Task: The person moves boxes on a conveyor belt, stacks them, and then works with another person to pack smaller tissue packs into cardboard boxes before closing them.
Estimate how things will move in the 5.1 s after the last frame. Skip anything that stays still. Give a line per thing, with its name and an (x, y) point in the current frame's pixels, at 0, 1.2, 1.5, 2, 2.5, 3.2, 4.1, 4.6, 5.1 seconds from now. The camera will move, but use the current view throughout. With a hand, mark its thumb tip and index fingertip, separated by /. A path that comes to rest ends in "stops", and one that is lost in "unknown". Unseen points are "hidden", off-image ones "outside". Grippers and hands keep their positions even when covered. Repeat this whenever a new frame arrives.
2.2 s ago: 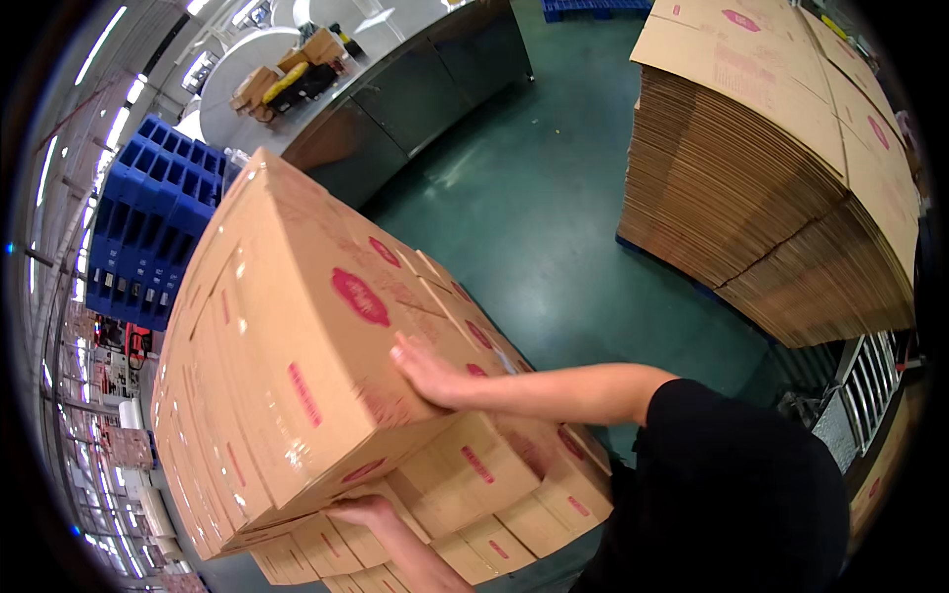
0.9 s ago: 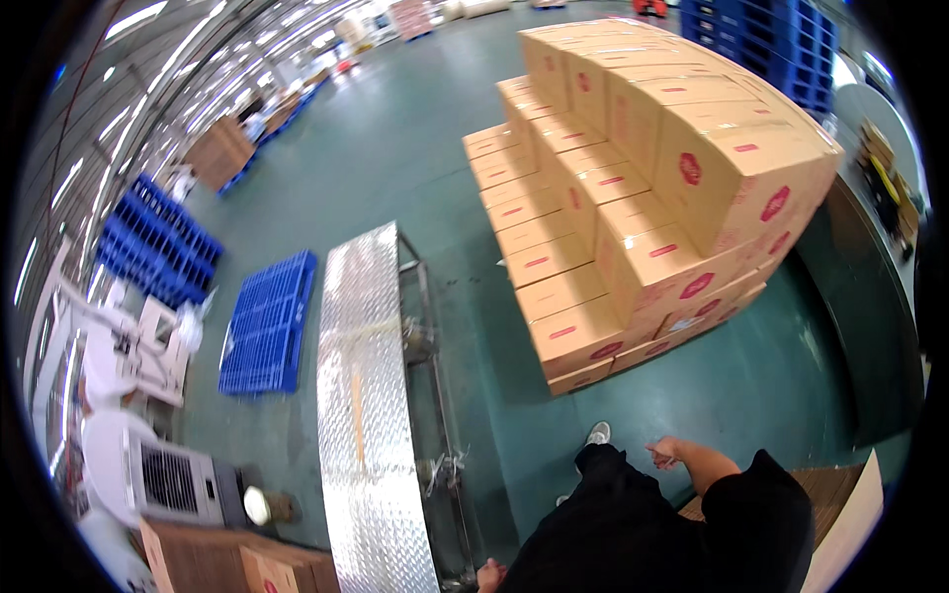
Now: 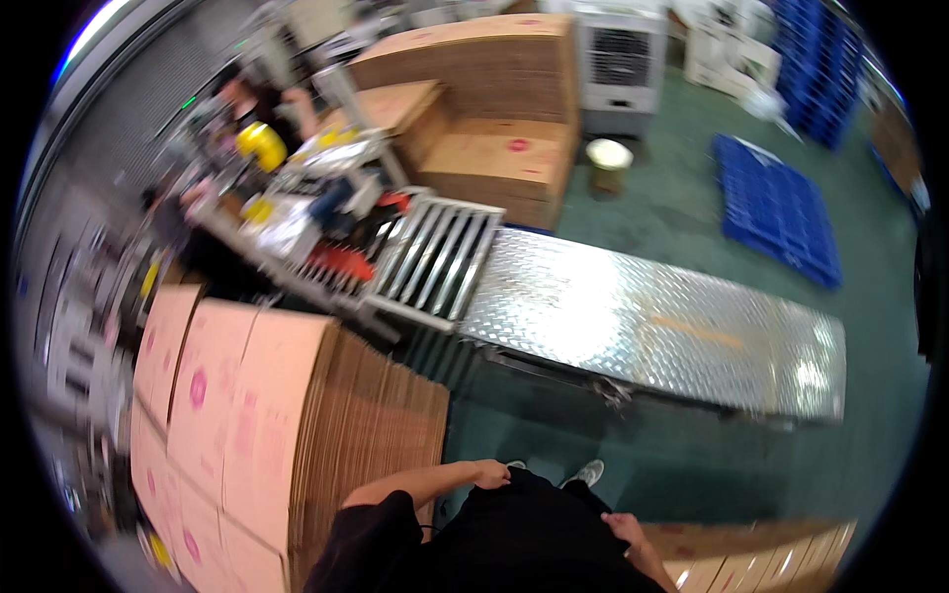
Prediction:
strip of brown packing tape: (694, 331) (694, 331) (694, 331) (694, 331) (694, 331) (697, 324) (693, 321) (705, 332) (736, 475)
left hand: (510, 486)/(502, 485) (316, 294)/(314, 297) (296, 304)/(291, 311) (289, 304)/(286, 306) (271, 310)/(265, 302) (356, 315)/(347, 307) (380, 307)/(372, 303) (398, 301)/(391, 298) (432, 289)/(426, 287)
right hand: (603, 513)/(606, 524) (660, 396)/(650, 399) (620, 353)/(615, 355) (621, 375)/(612, 385) (643, 378)/(638, 386) (669, 335)/(669, 330) (661, 325)/(662, 321) (713, 320)/(715, 320) (728, 490)/(726, 490)

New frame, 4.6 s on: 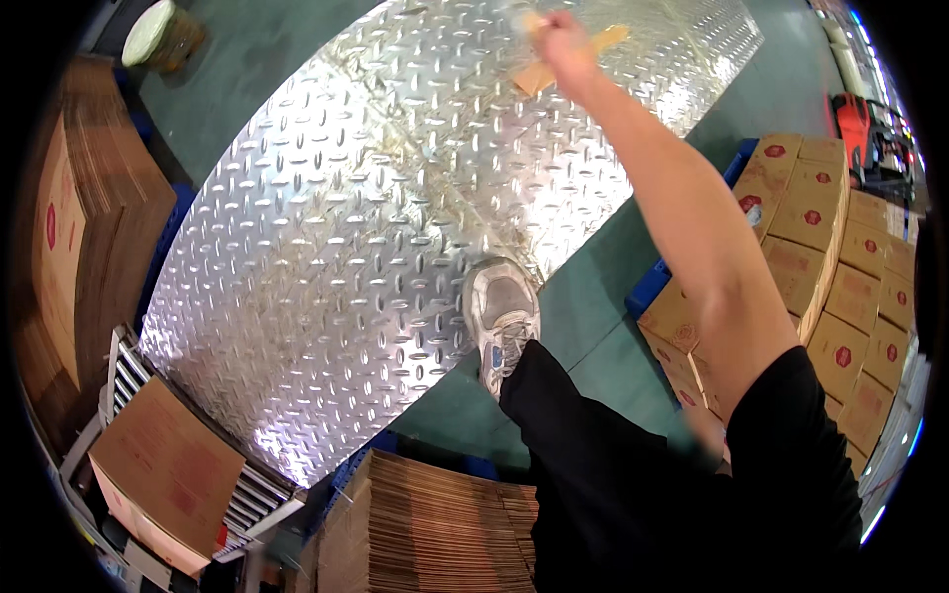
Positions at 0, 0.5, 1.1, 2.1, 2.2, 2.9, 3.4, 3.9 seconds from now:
strip of brown packing tape: (546, 67) (758, 227) hidden outside outside (731, 570) (716, 572) outside
left hand: outside/(278, 588) (259, 553)/(252, 546) outside outside outside (706, 551)/(702, 549) (705, 552)/(705, 549) (657, 585)/(656, 583)
right hand: (536, 31)/(537, 28) (755, 250)/(756, 255) (797, 497)/(785, 527) outside outside (701, 557)/(702, 553) (700, 557)/(700, 552) (655, 592)/(654, 590)

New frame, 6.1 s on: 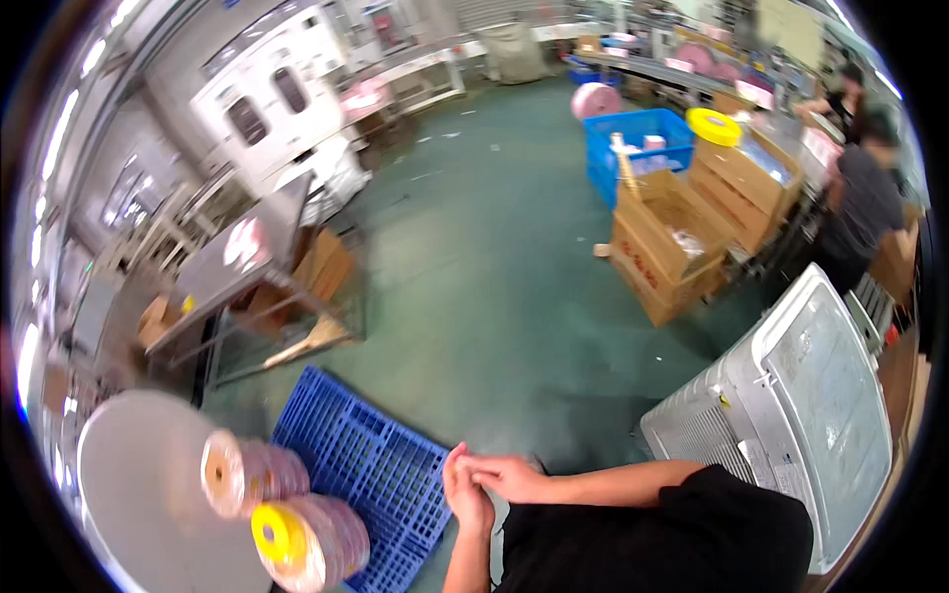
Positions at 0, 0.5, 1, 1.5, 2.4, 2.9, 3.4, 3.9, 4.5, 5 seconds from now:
left hand: (463, 464)/(456, 448) (498, 265)/(518, 266) (519, 261)/(521, 269) (555, 245)/(557, 253) (560, 416)/(566, 425) (582, 462)/(590, 463) (568, 541)/(570, 536) outside outside outside
right hand: (476, 477)/(461, 463) (525, 266)/(522, 261) (672, 235)/(672, 245) (694, 264)/(696, 272) (579, 284)/(581, 287) (486, 373)/(486, 373) (456, 547)/(460, 542) outside outside unknown

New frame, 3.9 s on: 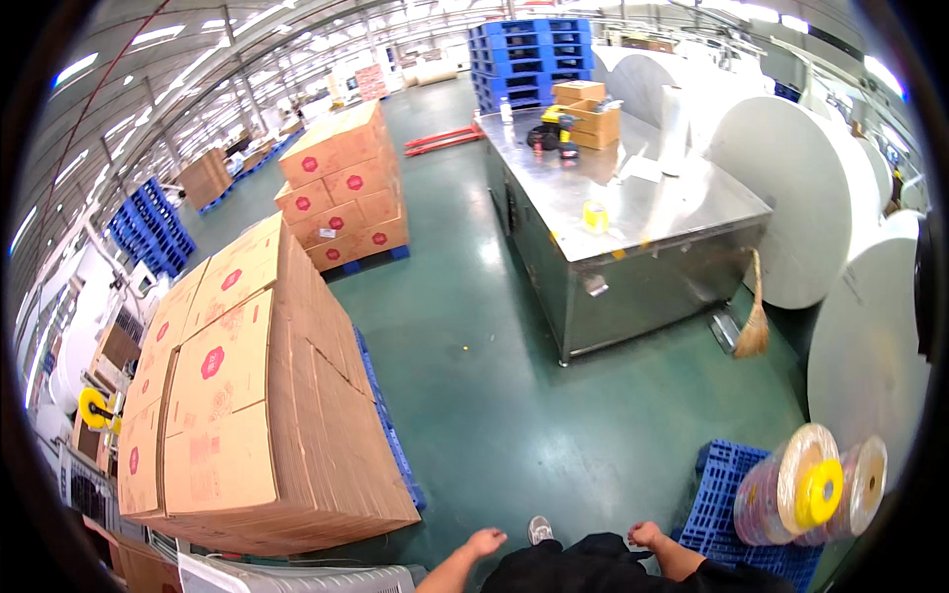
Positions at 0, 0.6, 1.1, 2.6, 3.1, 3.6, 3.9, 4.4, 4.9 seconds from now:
left hand: (506, 534)/(500, 534) (432, 441)/(431, 446) (421, 400)/(424, 407) (272, 222)/(266, 227) (247, 243)/(242, 252) (276, 293)/(281, 297) (246, 303)/(250, 307) (237, 287)/(241, 292) (304, 251)/(308, 252)
right hand: (626, 535)/(625, 536) (560, 418)/(561, 419) (470, 288)/(470, 292) (331, 243)/(332, 244) (294, 261)/(294, 262) (251, 272)/(252, 273) (253, 272)/(252, 273) (230, 300)/(231, 302) (253, 310)/(255, 312)

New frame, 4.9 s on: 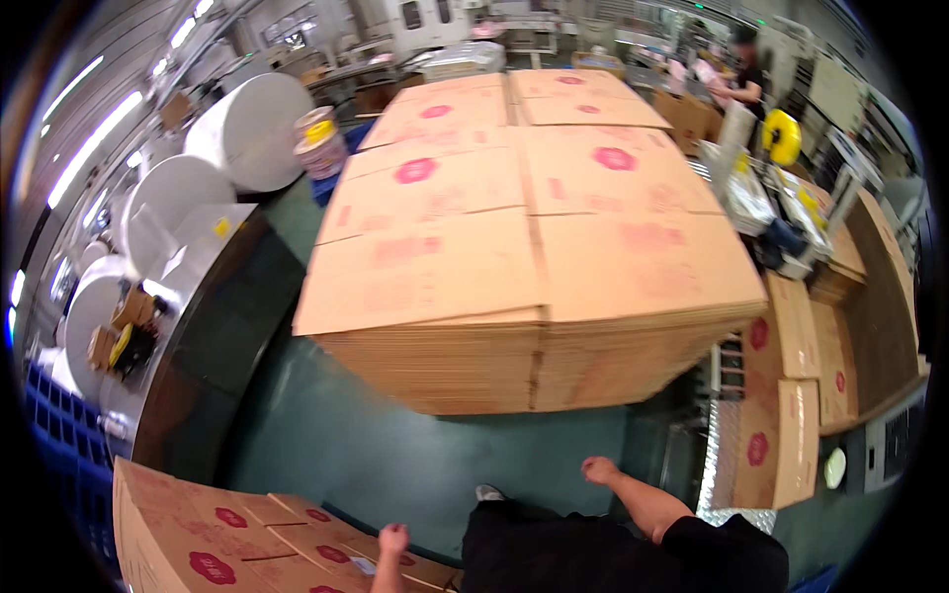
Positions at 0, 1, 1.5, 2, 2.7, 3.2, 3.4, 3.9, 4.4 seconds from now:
left hand: (405, 526)/(404, 531) (257, 463)/(260, 468) (248, 305)/(249, 309) (281, 225)/(281, 231) (353, 122)/(353, 123) (392, 105)/(392, 107) (417, 97)/(417, 99) (514, 63)/(517, 64) (565, 71)/(568, 73)
right hand: (583, 470)/(581, 470) (278, 365)/(280, 367) (325, 278)/(327, 281) (356, 210)/(358, 213) (397, 134)/(399, 137) (438, 104)/(440, 107) (453, 98)/(454, 100) (512, 96)/(512, 100) (565, 101)/(566, 105)

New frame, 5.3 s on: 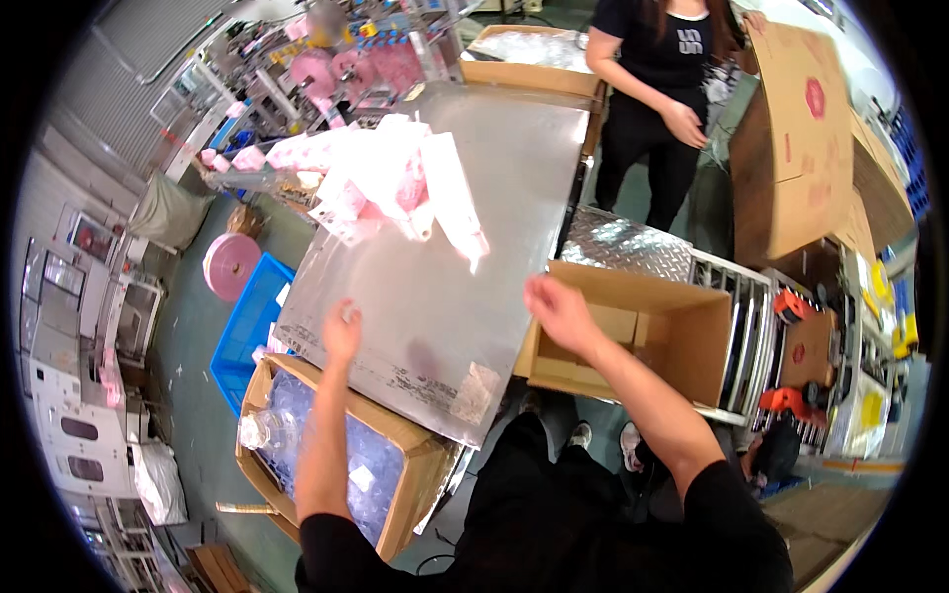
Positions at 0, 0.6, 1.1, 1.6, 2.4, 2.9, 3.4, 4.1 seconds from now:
bunch of pink tissue packs: (403, 185) (411, 168) (443, 185) (417, 313) (421, 289) (443, 298) (469, 304) (628, 326)
single pink tissue pack: hidden (328, 138) (328, 138) (328, 138) (301, 261) (337, 285) (308, 246) (568, 316)
left hand: (356, 311)/(349, 301) (415, 176)/(399, 157) (402, 195)/(379, 191) (323, 351)/(322, 349) (296, 299)/(312, 288) (329, 333)/(337, 322) (316, 325)/(313, 297) (547, 372)/(524, 322)
right hand: (529, 300)/(530, 288) (455, 195)/(486, 186) (471, 178)/(486, 164) (452, 306)/(480, 258) (469, 298)/(502, 242) (486, 247)/(509, 250) (550, 289)/(561, 267) (681, 371)/(714, 329)

